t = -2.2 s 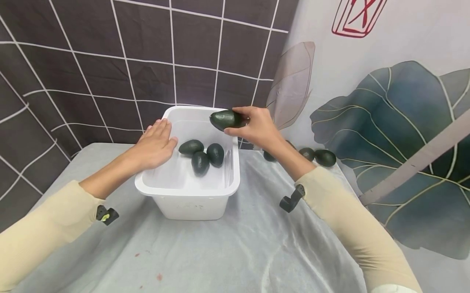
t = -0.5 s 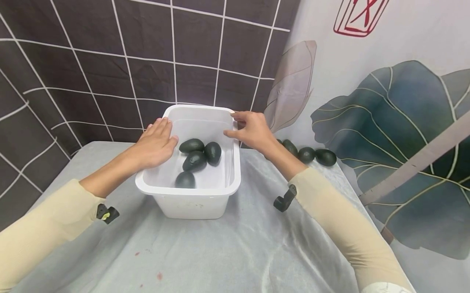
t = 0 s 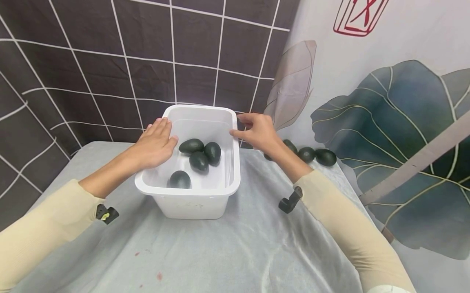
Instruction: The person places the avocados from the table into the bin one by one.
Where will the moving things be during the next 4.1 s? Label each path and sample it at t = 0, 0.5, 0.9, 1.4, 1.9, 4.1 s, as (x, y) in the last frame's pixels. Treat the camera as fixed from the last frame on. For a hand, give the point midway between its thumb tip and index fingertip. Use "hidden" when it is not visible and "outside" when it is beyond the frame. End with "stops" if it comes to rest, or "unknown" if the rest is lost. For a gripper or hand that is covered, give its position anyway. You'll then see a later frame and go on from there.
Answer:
right hand: (237, 125) (243, 126) (247, 127) (253, 130) (257, 133) (284, 147)

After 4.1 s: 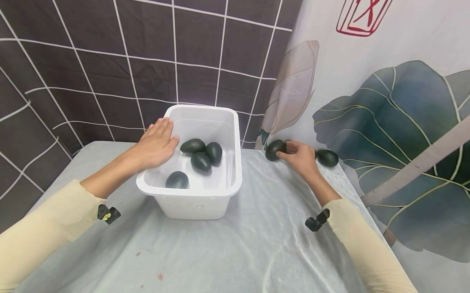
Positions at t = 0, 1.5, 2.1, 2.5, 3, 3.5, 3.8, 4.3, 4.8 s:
right hand: (286, 147) (296, 149) (296, 150) (294, 152) (293, 153) (295, 152) (298, 150) (298, 147) (294, 143)

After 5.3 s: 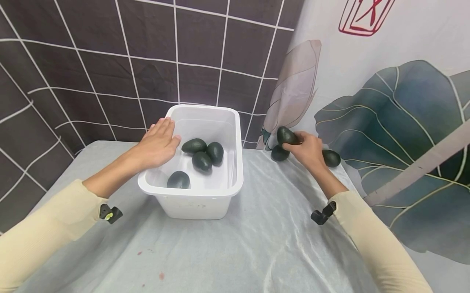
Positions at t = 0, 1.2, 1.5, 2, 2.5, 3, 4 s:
dark green avocado: (288, 138) (268, 125) (260, 120) (250, 115) (243, 112) (234, 112) (222, 121)
right hand: (292, 138) (272, 126) (265, 121) (255, 116) (247, 113) (238, 113) (232, 109)

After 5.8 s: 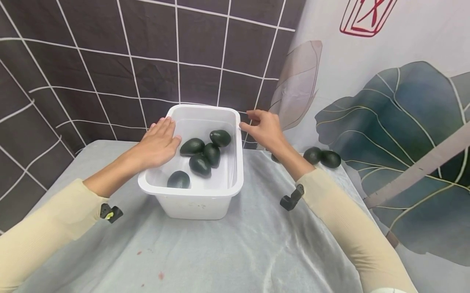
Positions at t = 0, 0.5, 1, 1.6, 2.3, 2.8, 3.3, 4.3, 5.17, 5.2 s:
dark green avocado: (275, 158) (275, 158) (275, 158) (275, 158) (275, 158) (275, 158) (275, 158) (282, 151) stops
right hand: (246, 118) (251, 121) (255, 125) (262, 130) (271, 138) (278, 141) (287, 144) (284, 152) (288, 153) (288, 153)

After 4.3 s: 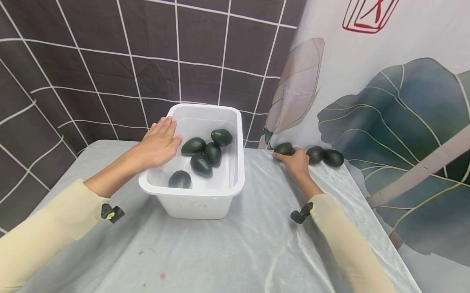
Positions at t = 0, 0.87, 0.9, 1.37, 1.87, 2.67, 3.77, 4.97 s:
dark green avocado: (283, 151) (285, 151) (285, 151) (285, 150) (285, 146) (276, 136) (259, 114) (233, 110)
right hand: (286, 151) (290, 152) (290, 152) (291, 151) (291, 146) (282, 135) (266, 114) (238, 111)

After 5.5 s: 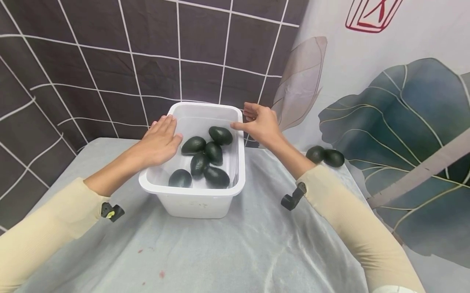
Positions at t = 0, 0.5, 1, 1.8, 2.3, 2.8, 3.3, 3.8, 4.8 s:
right hand: (241, 113) (245, 116) (251, 117) (261, 123) (268, 128) (277, 135) (288, 142) (300, 145) (321, 146)

